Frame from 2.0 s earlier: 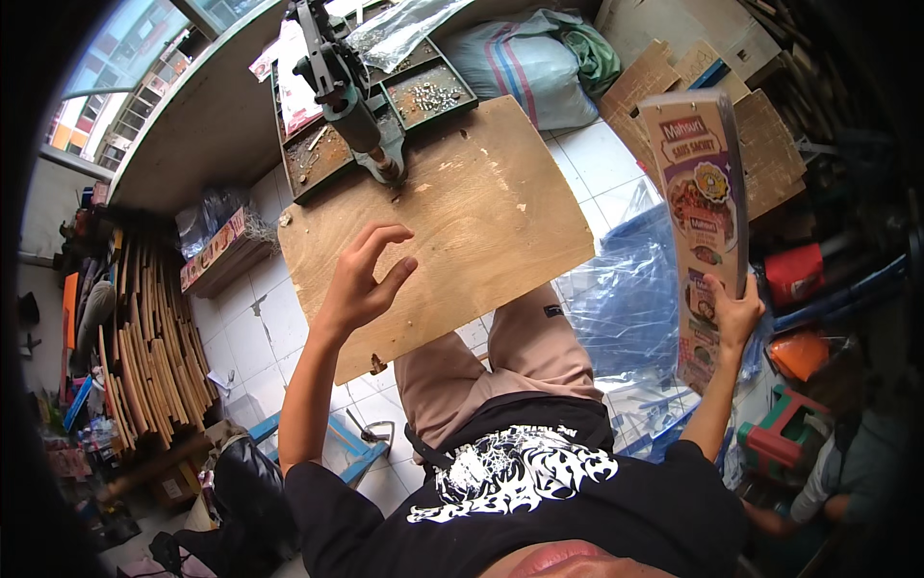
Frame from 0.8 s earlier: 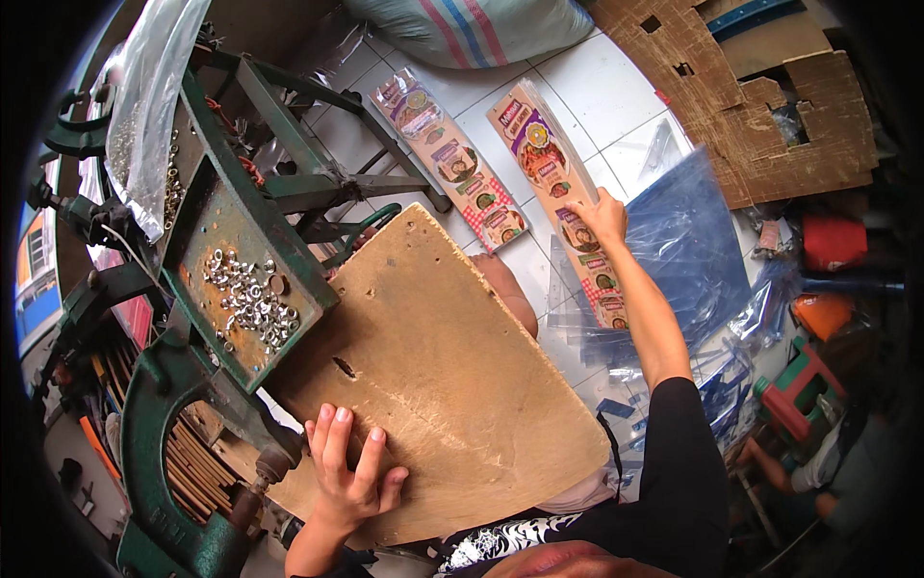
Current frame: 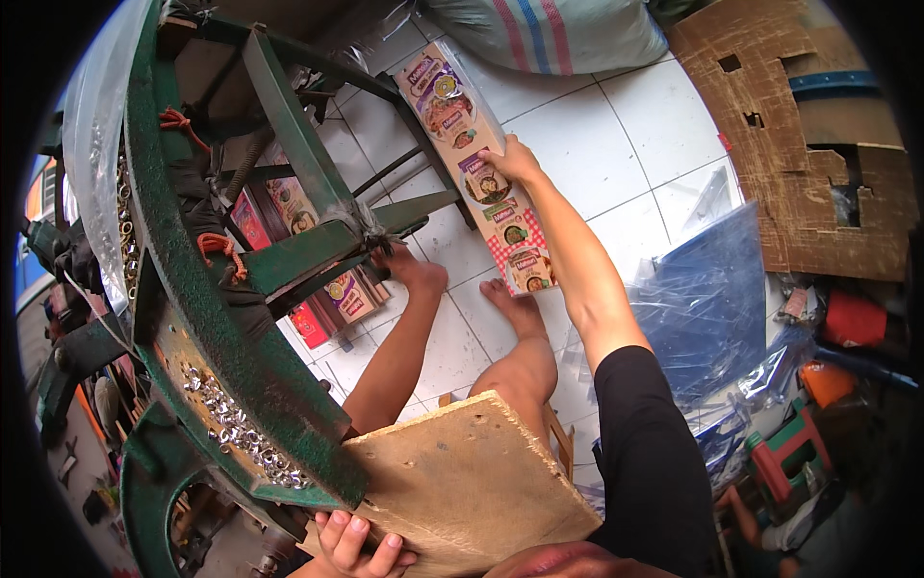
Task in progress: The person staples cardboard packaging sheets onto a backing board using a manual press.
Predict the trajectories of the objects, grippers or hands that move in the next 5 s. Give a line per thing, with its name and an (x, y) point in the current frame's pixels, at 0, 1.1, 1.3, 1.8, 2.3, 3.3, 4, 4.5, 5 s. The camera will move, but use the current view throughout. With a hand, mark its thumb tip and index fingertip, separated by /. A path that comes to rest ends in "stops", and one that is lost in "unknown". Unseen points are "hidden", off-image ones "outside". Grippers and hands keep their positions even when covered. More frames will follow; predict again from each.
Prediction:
stack of printed Mahsuri cardboard sheets: (481, 166) (481, 194) stops
right hand: (476, 158)/(504, 142) (581, 336)/(582, 315) (571, 375)/(570, 362) (568, 387)/(567, 376) (614, 372)/(611, 363) (567, 440)/(580, 406) (549, 403)/(568, 379) (415, 279)/(428, 275) (391, 294)/(405, 288)

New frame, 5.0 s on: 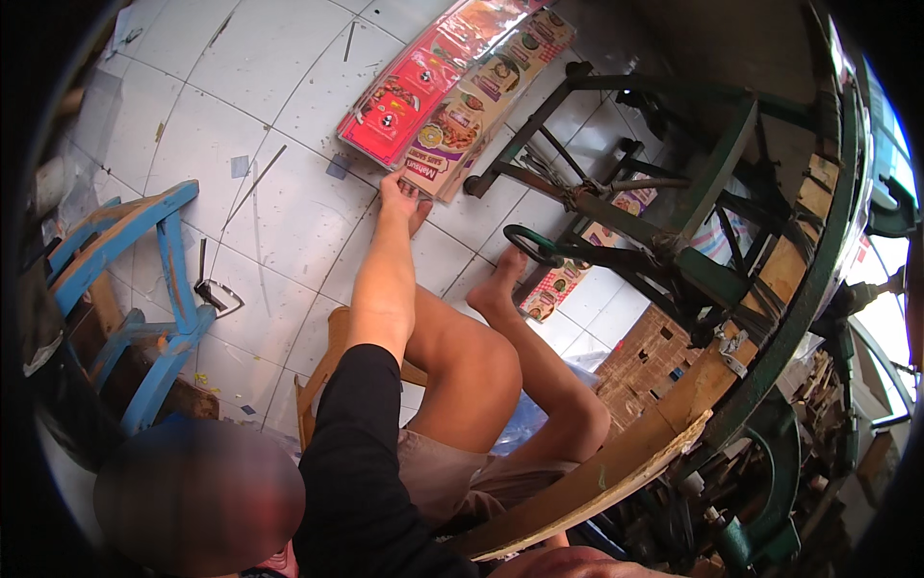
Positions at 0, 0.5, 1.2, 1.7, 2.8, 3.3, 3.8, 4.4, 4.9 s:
stack of printed Mahsuri cardboard sheets: (485, 101) (484, 102) (491, 102) (486, 103) (482, 109) (478, 134) (436, 188) (331, 320) (326, 363)
left hand: (400, 165)/(403, 167) (415, 165)/(414, 167) (414, 161)/(415, 168) (427, 165)/(421, 168) (419, 186)/(423, 182) (413, 215)/(418, 209) (368, 258)/(378, 262) (278, 320)/(284, 315) (246, 347)/(243, 321)
right hand: (518, 242)/(509, 241) (518, 240)/(510, 239) (520, 239)/(514, 239) (520, 239)/(517, 240) (524, 245)/(519, 245) (540, 385)/(546, 368) (541, 459)/(552, 445) (528, 448)/(547, 435) (533, 465)/(552, 449)

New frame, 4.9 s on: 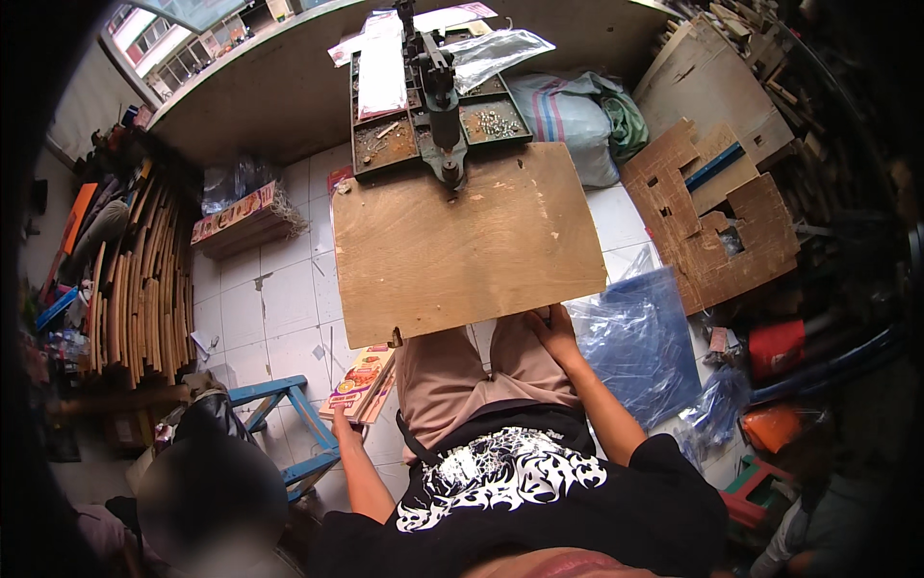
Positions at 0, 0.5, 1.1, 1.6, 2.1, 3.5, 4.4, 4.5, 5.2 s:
stack of printed Mahsuri cardboard sheets: (374, 370) (372, 379) (358, 402) (265, 376) (210, 258) (555, 238) (484, 226) (494, 221) (530, 202)
left hand: (343, 405)/(343, 401) (373, 403)/(376, 396) (342, 435)/(337, 429) (275, 428)/(267, 423) (258, 398)/(242, 376) (447, 366)/(430, 330) (363, 404)/(363, 369) (366, 398)/(365, 364) (381, 379)/(374, 338)
right hand: (529, 315)/(542, 298) (524, 318)/(536, 297) (521, 318)/(530, 301) (518, 317)/(530, 297) (539, 352)/(548, 348) (604, 235)/(594, 208) (499, 262)/(510, 233) (517, 256)/(522, 230) (598, 226)/(587, 209)

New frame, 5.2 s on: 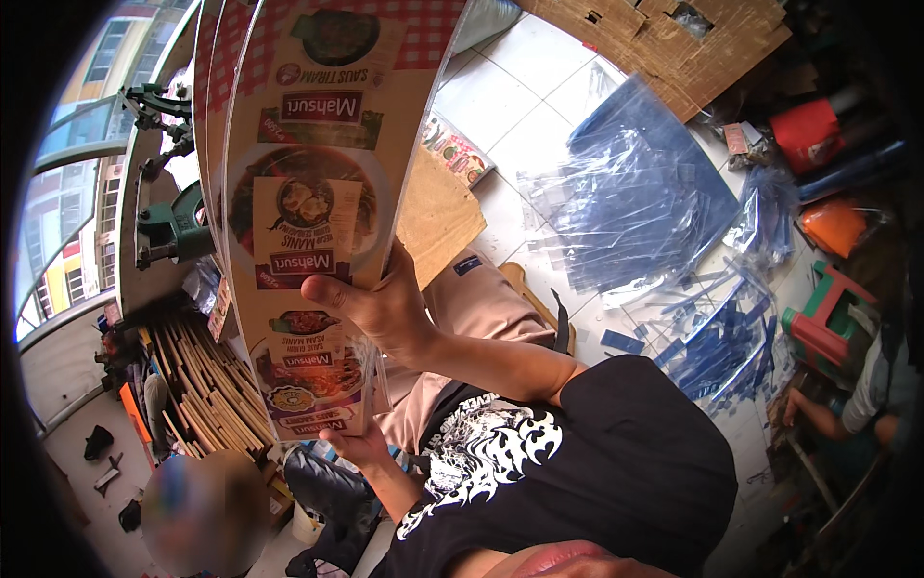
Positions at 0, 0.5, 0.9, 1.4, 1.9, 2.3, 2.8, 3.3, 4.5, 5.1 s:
stack of printed Mahsuri cardboard sheets: (315, 217) (353, 239) (373, 299) (314, 313) (290, 273) (282, 278) (269, 299) (272, 305) (275, 301) (288, 300)
left hand: (320, 439)/(313, 394) (327, 426)/(320, 396) (309, 426)/(302, 386) (262, 402)/(260, 380) (266, 366)/(257, 361) (264, 365)/(233, 362) (225, 383)/(224, 370) (230, 383)/(224, 374) (225, 376)/(230, 372) (234, 390)/(237, 383)
right hand: (307, 287)/(319, 232) (506, 77)/(435, 62) (672, 87)/(596, 53) (477, 119)/(472, 105) (416, 105)/(409, 81) (406, 100)/(398, 77) (378, 78)/(388, 51) (388, 81)/(387, 49) (385, 87)/(395, 65) (407, 95)/(410, 74)

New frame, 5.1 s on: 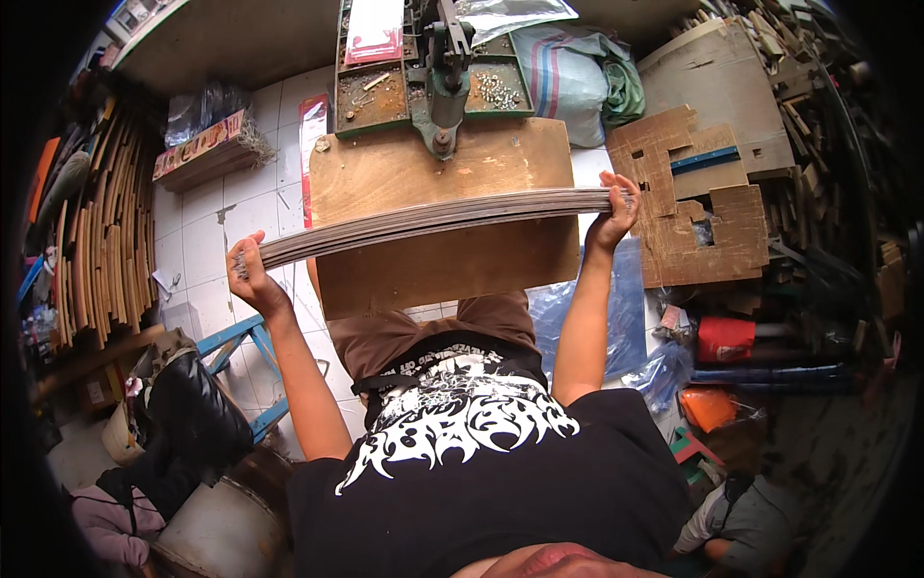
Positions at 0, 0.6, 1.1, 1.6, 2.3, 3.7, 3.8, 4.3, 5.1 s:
stack of printed Mahsuri cardboard sheets: (437, 217) (434, 202) (423, 207) (411, 213) (406, 210) (430, 197) (438, 194) (442, 203) (439, 212)
left hand: (248, 241)/(249, 236) (248, 228)/(255, 228) (249, 227)/(254, 234) (237, 261)/(235, 259) (247, 245)/(242, 245) (230, 204)/(249, 219) (231, 177)/(252, 207) (285, 172)/(283, 202) (284, 184)/(286, 205)
right hand: (615, 186)/(620, 176) (573, 171)/(611, 147) (460, 229)/(461, 175) (463, 224)/(475, 197) (463, 221)/(475, 194) (643, 155)/(619, 162) (653, 141)/(632, 158) (592, 140)/(598, 164) (592, 149)/(593, 171)

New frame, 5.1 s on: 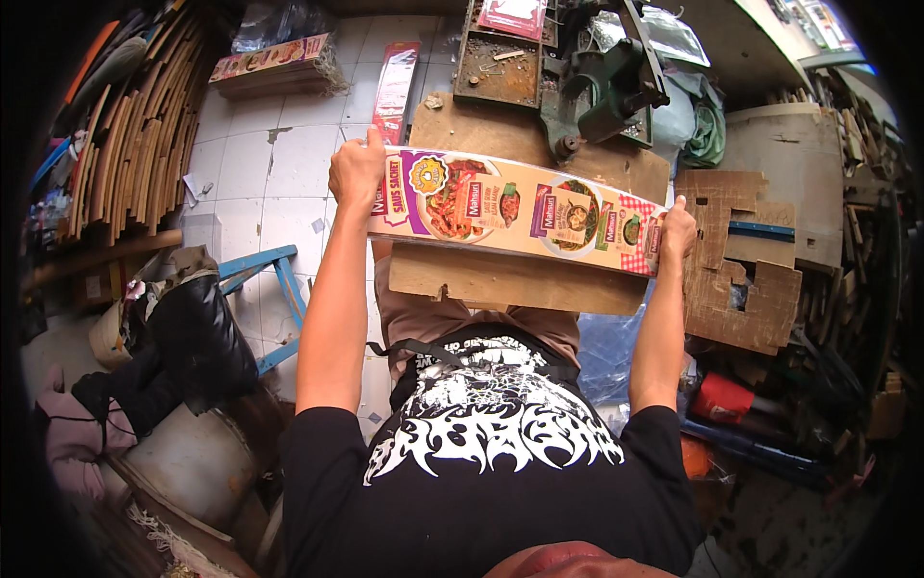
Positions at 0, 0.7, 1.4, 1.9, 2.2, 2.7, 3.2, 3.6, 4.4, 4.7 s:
single printed Mahsuri cardboard sheet: hidden hidden hidden hidden hidden hidden hidden hidden (523, 267) (514, 234)
left hand: (375, 128)/(366, 150) (494, 175)/(472, 146) (497, 175)/(476, 146) (495, 174)/(473, 147) (492, 172)/(469, 146) (485, 170)/(466, 143) (366, 165)/(348, 156) (361, 164)/(348, 156) (369, 216)/(373, 198) (347, 195)/(351, 188)
right hand: (683, 197)/(674, 216) (503, 127)/(501, 118) (497, 80)/(495, 75) (503, 75)/(496, 71) (499, 99)/(495, 92) (567, 232)/(572, 224) (576, 230)/(578, 217) (577, 231)/(579, 219) (598, 254)/(604, 246) (647, 246)/(651, 240)

